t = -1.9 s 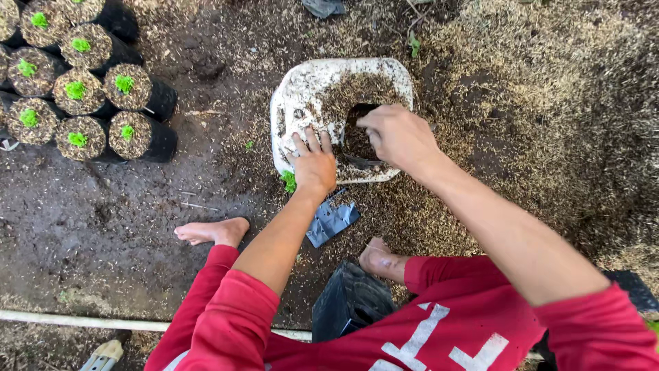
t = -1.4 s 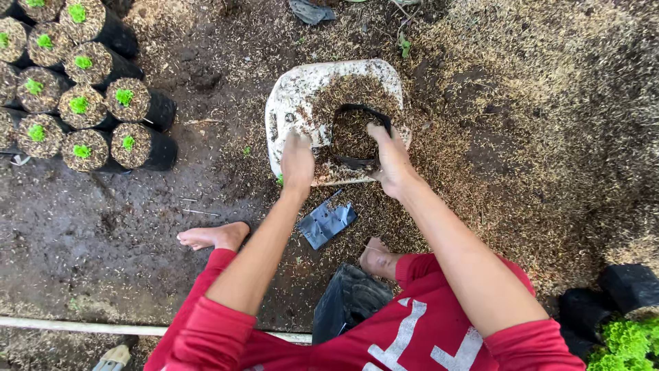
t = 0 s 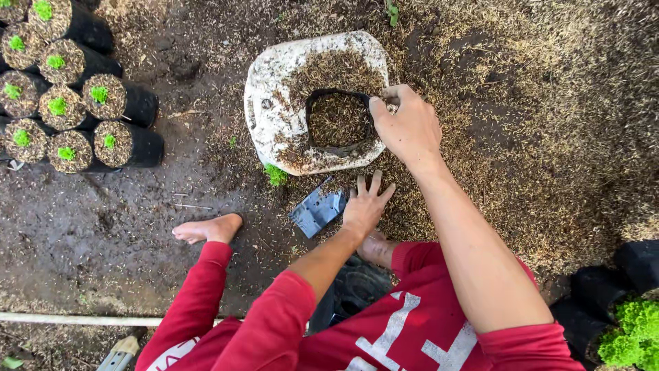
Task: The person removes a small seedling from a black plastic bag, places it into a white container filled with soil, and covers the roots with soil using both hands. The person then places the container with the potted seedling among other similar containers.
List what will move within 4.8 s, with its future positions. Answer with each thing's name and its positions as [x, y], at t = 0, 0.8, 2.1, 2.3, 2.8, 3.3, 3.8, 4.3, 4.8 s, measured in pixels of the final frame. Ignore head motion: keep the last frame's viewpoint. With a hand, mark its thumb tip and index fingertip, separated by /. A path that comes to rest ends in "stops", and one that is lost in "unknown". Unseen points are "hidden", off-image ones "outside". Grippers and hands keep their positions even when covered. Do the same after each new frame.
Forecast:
black soil-filled planting bag: [340, 122] [349, 129] [323, 114] [319, 114] [318, 111] [320, 117] [311, 111] [308, 114] [291, 112]
left hand: [380, 205]/[396, 177] [344, 131]/[344, 102] [329, 127]/[336, 125] [326, 119]/[337, 119] [327, 125]/[324, 126] [306, 125]/[312, 123] [316, 134]/[322, 135] [271, 104]/[265, 117] [227, 156]/[222, 154]
right hand: [375, 101]/[388, 94] [374, 119]/[382, 114] [363, 110]/[364, 105] [360, 110]/[361, 107] [357, 111]/[359, 104] [353, 114]/[361, 109] [338, 105]/[356, 101] [340, 117]/[348, 131] [324, 94]/[340, 111]

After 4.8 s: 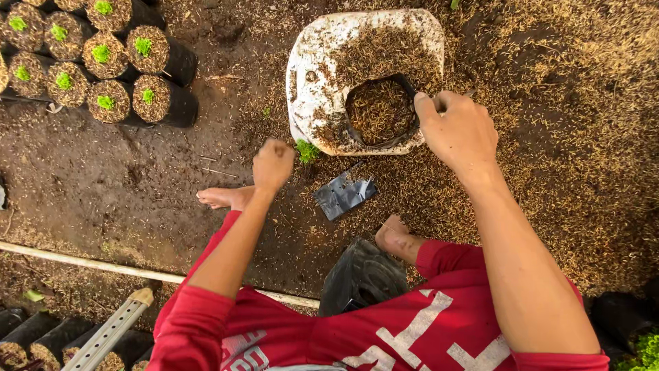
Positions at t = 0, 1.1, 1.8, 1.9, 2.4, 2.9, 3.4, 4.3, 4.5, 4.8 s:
green lettuce seedling: [307, 151] [360, 153] [398, 158] [399, 158] [397, 143] [433, 111] [415, 109] [394, 119] [392, 117] [391, 115]
black soil-filled planting bag: [380, 111] [417, 77] stops
left hand: [292, 142]/[286, 140] [369, 180]/[359, 165] [389, 174]/[385, 166] [387, 173]/[384, 166] [385, 158]/[385, 150] [391, 111]/[396, 111] [395, 74]/[391, 44] [399, 92]/[407, 82] [389, 87]/[403, 85] [394, 82]/[400, 82]
right hand: [424, 99]/[430, 117] [366, 198]/[376, 150] [388, 169]/[384, 161] [388, 168]/[385, 162] [384, 145]/[382, 142] [416, 106]/[416, 101] [408, 115]/[410, 98] [396, 130]/[401, 102] [395, 127]/[400, 100] [395, 123]/[405, 96]

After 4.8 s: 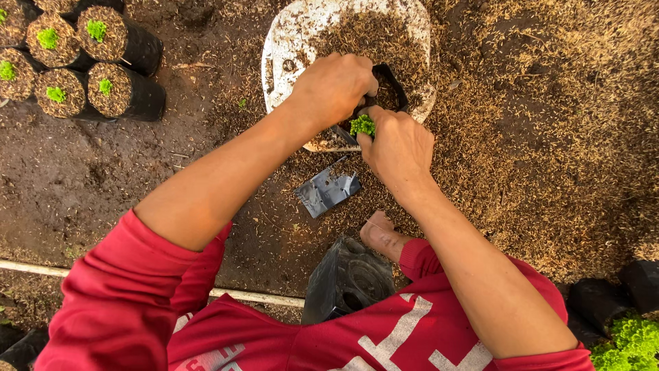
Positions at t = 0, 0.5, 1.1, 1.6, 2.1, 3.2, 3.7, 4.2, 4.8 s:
green lettuce seedling: [362, 125] [363, 118] [364, 105] [363, 97] [361, 107] [367, 103] [363, 98] hidden hidden
left hand: [362, 96]/[368, 95] [359, 92]/[360, 92] [393, 198]/[386, 173] [422, 165]/[430, 146] [341, 170]/[349, 158] [367, 78]/[370, 83] [430, 29]/outside [484, 126]/[507, 85] [492, 143]/[490, 128]
right hand: [363, 139]/[372, 110] [362, 131]/[375, 111] [367, 123]/[376, 98] [365, 114]/[373, 89] [364, 122]/[375, 101] [367, 114]/[381, 106] [383, 109]/[382, 99] [370, 121]/[369, 113] [385, 122]/[382, 113]

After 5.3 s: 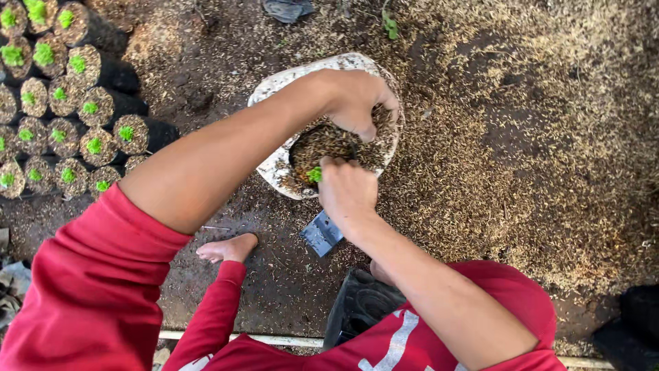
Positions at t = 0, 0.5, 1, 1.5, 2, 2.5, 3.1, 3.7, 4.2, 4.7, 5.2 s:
green lettuce seedling: [315, 174] [308, 169] [302, 152] [300, 156] [287, 151] [293, 142] hidden hidden hidden [288, 153] [292, 152]
left hand: [367, 141]/[392, 126] [303, 147]/[319, 119] [269, 170]/[266, 154] [292, 191]/[286, 170] [339, 239]/[342, 212] [394, 225]/[401, 211] [302, 194]/[315, 187] [278, 195]/[290, 184] [309, 202]/[300, 173] [278, 178]/[267, 168] [292, 170]/[278, 141]
right hand: [331, 182]/[330, 169] [310, 182]/[318, 159] [307, 170]/[318, 167] [298, 167]/[304, 166] [300, 170]/[307, 170] [301, 160]/[312, 162] [295, 161]/[306, 161] [294, 158]/[302, 155] [300, 156]/[305, 154] [298, 161]/[310, 136] [311, 166]/[302, 136]

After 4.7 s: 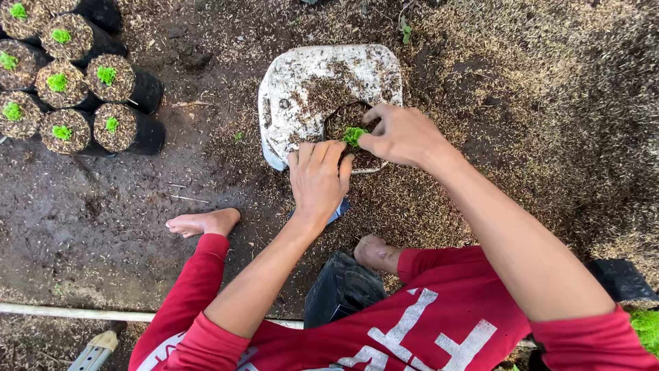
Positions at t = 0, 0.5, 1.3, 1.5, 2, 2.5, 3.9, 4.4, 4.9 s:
left hand: [350, 157]/[342, 146] [357, 152]/[348, 123] [357, 153]/[344, 123] [357, 156]/[344, 132] [345, 149]/[341, 146] [416, 223]/[428, 204] [345, 123]/[344, 112] [358, 108]/[364, 101] [354, 108]/[363, 113]
right hand: [369, 145]/[373, 124] [373, 151]/[369, 123] [372, 144]/[369, 127] [369, 141]/[367, 125] [361, 149]/[367, 125] [372, 147]/[375, 123] [362, 142]/[360, 127] [367, 149]/[360, 129] [365, 145]/[375, 117]

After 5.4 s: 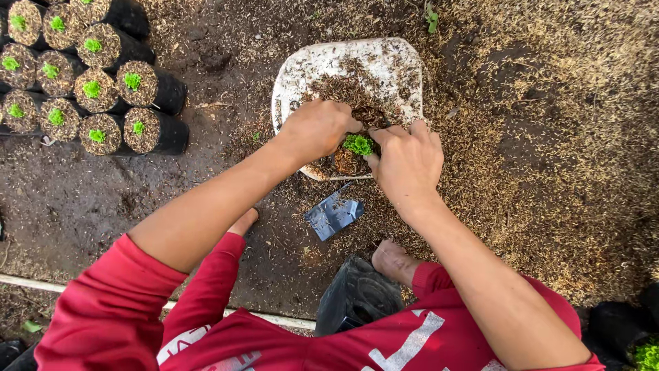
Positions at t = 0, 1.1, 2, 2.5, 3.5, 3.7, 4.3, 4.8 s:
left hand: [339, 129]/[361, 129] [373, 202]/[377, 192] [375, 201]/[385, 196] [321, 138]/[318, 125] [344, 169]/[339, 149] [333, 142]/[331, 123] [345, 149]/[338, 131] [331, 153]/[326, 130]
right hand: [370, 164]/[375, 137] [380, 158]/[382, 127] [345, 150]/[350, 135] [358, 150]/[359, 134] [361, 150]/[361, 137] [362, 152]/[361, 136] [365, 151]/[362, 133] [388, 152]/[383, 117]

